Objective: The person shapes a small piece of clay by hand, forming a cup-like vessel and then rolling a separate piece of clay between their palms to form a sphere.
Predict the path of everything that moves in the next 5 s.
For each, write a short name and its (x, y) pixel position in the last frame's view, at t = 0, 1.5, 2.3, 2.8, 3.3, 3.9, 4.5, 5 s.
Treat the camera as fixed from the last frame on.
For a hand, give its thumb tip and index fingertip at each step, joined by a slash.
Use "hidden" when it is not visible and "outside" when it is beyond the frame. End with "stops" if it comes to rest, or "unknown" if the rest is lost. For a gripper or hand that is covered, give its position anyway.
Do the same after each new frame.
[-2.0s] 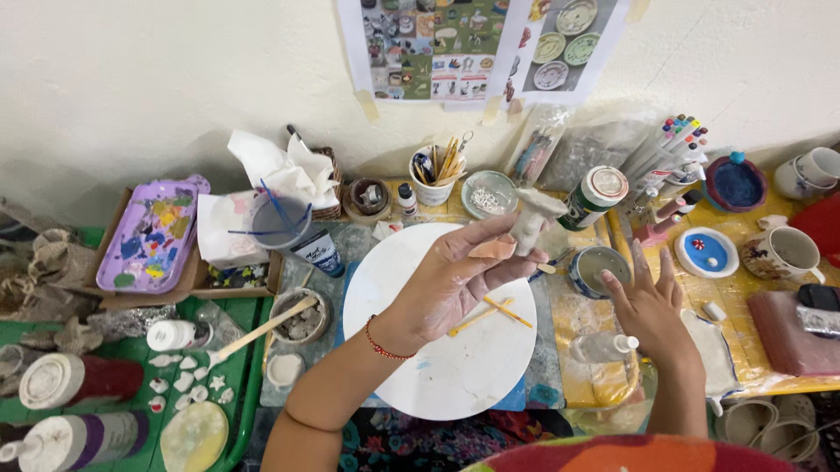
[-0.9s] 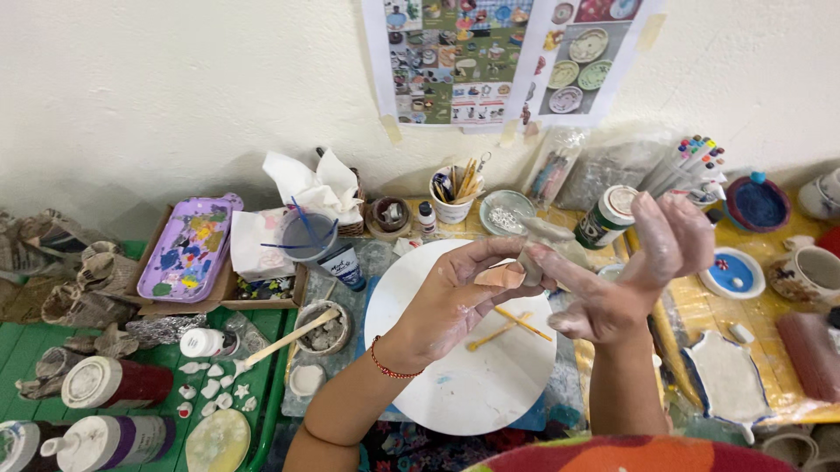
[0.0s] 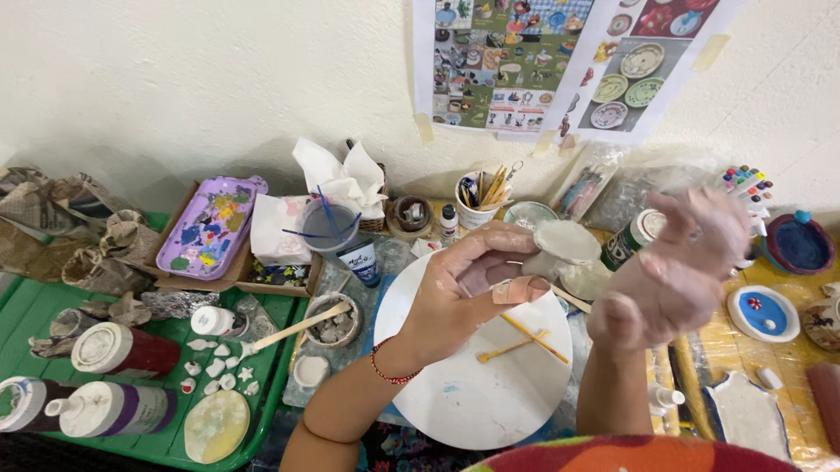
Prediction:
grey clay piece with stem and flared cup top: (559, 249) (574, 253) (571, 254) (546, 234) (548, 237) (514, 206) (510, 194) (551, 208)
left hand: (532, 294)/(534, 253) (536, 277)/(525, 262) (533, 271)/(515, 265) (515, 263)/(506, 246) (514, 269)/(513, 246) (490, 238)/(482, 222) (492, 237)/(489, 193) (509, 232)/(507, 187)
right hand: (620, 303)/(638, 253) (575, 284)/(542, 261) (572, 291)/(552, 244) (630, 233)/(622, 235) (572, 297)/(555, 278) (564, 277)/(533, 213) (537, 257)/(526, 196) (521, 211)/(532, 195)

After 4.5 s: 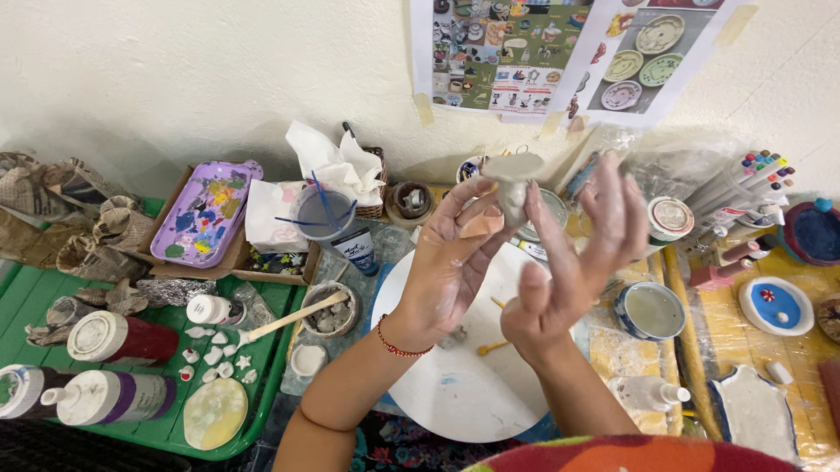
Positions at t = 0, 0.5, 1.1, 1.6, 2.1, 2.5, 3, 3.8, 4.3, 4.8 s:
grey clay piece with stem and flared cup top: (513, 182) (557, 198) (562, 177) (559, 185) (545, 189) (539, 178) (547, 180) (548, 177) (530, 172) (552, 184)
left hand: (493, 229)/(490, 181) (512, 223)/(510, 174) (515, 202)/(520, 161) (517, 214)/(525, 179) (514, 215)/(520, 186) (510, 206)/(509, 178) (516, 206)/(520, 180) (518, 215)/(519, 185) (509, 208)/(505, 170) (518, 196)/(536, 171)
right hand: (539, 255)/(529, 187) (524, 201)/(537, 184) (538, 183)/(545, 167) (532, 190)/(561, 170) (522, 196)/(535, 190) (519, 187)/(558, 162) (516, 180)/(554, 166) (526, 176)/(563, 173) (527, 192)/(540, 176) (543, 201)/(541, 177)

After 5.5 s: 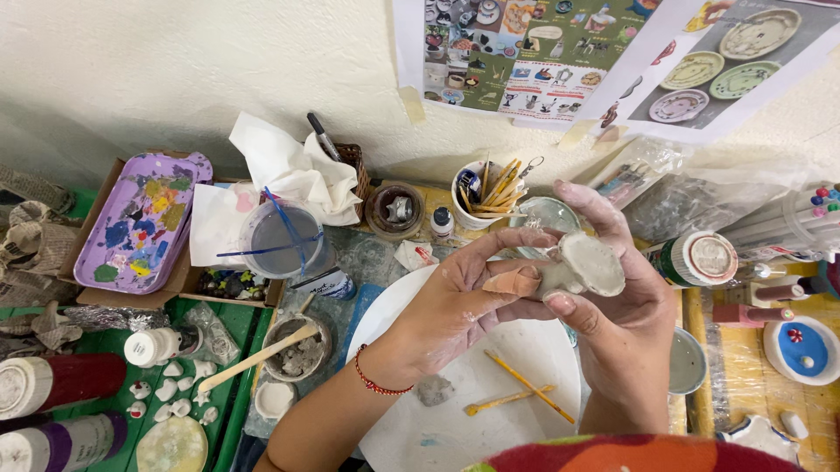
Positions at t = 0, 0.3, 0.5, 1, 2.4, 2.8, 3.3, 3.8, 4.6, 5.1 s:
grey clay piece with stem and flared cup top: (579, 267) (571, 274) (566, 271) (558, 244) (572, 263) (582, 285) (605, 298) (601, 313) (599, 316) (596, 322)
left hand: (524, 278)/(549, 242) (512, 289)/(545, 247) (514, 283)/(543, 255) (510, 267)/(531, 243) (531, 292)/(549, 251) (524, 328)/(539, 268) (543, 340)/(576, 318) (556, 354)/(579, 341) (544, 361)/(575, 345) (539, 368)/(566, 355)
right hand: (552, 297)/(563, 239) (565, 310)/(551, 274) (569, 302)/(549, 278) (552, 266)/(546, 235) (540, 286)/(602, 246) (654, 312)/(617, 263) (708, 347)/(633, 284) (723, 373)/(614, 300) (706, 373)/(611, 305) (693, 379)/(611, 311)

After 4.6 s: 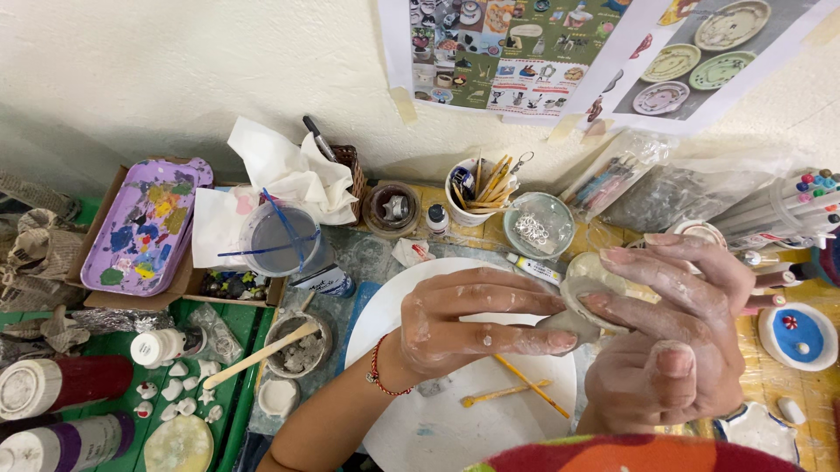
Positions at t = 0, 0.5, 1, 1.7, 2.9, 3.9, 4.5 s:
grey clay piece with stem and flared cup top: (587, 302) (583, 308) (568, 309) (552, 319) (564, 334) (557, 285) (545, 263)
left hand: (534, 348)/(563, 331) (530, 354)/(554, 341) (524, 343)/(546, 327) (511, 374)/(537, 340) (525, 388)/(550, 368) (527, 338)/(532, 312) (524, 295)/(537, 260)
right hand: (687, 352)/(599, 292) (675, 359)/(599, 297) (638, 335)/(598, 289) (639, 337)/(577, 294) (658, 358)/(592, 303) (657, 321)/(579, 265) (649, 311)/(612, 251)

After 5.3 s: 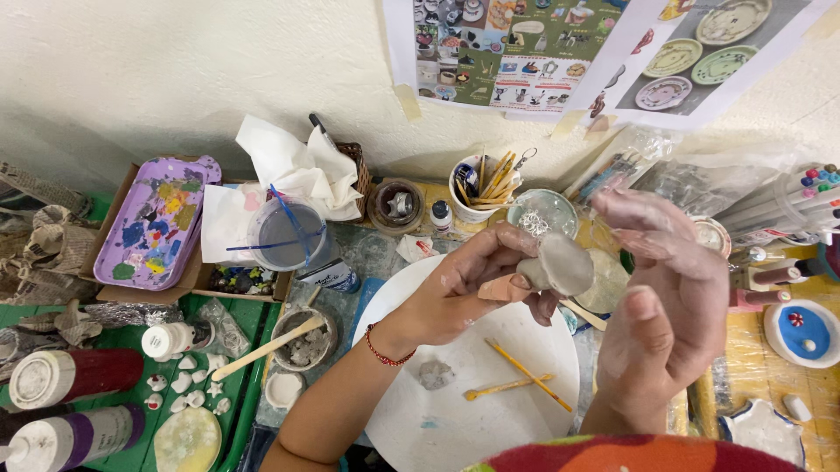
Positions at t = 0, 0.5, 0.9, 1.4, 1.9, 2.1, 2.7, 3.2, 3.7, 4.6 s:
grey clay piece with stem and flared cup top: (556, 266) (550, 283) (548, 284) (547, 282) (551, 274) (555, 275) (556, 275) (541, 247) (536, 255) (502, 255)
left hand: (519, 290)/(536, 253) (519, 300)/(535, 264) (506, 311)/(529, 257) (506, 308)/(533, 255) (503, 270)/(541, 264) (506, 280)/(543, 264) (510, 284)/(543, 260) (522, 297)/(520, 252) (521, 271)/(499, 258) (494, 265)/(468, 265)
right hand: (630, 292)/(633, 243) (515, 329)/(555, 250) (528, 331)/(557, 250) (547, 326)/(564, 253) (553, 321)/(549, 236) (553, 314)/(558, 246) (598, 306)/(557, 217) (736, 234)/(654, 234) (539, 292)/(584, 236) (502, 290)/(542, 274)

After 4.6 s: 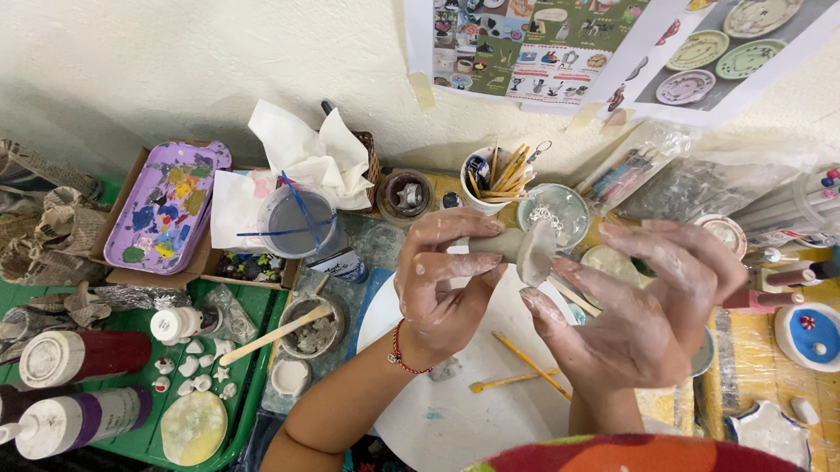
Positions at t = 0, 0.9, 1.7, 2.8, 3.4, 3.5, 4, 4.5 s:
grey clay piece with stem and flared cup top: (520, 249) (514, 250) (512, 250) (541, 252) (568, 294) (566, 293) (563, 286) (563, 280)
left hand: (510, 259)/(485, 258) (505, 255)/(485, 259) (503, 258)/(480, 260) (523, 271)/(496, 251) (524, 297)/(550, 267) (523, 295)/(553, 265) (523, 285)/(552, 261) (521, 277)/(553, 254)
right hand: (520, 284)/(562, 269) (520, 282)/(554, 273) (516, 284)/(552, 271) (576, 310)/(581, 244) (626, 278)/(593, 262) (633, 273)/(600, 263) (607, 269)/(604, 262) (592, 267)/(594, 261)

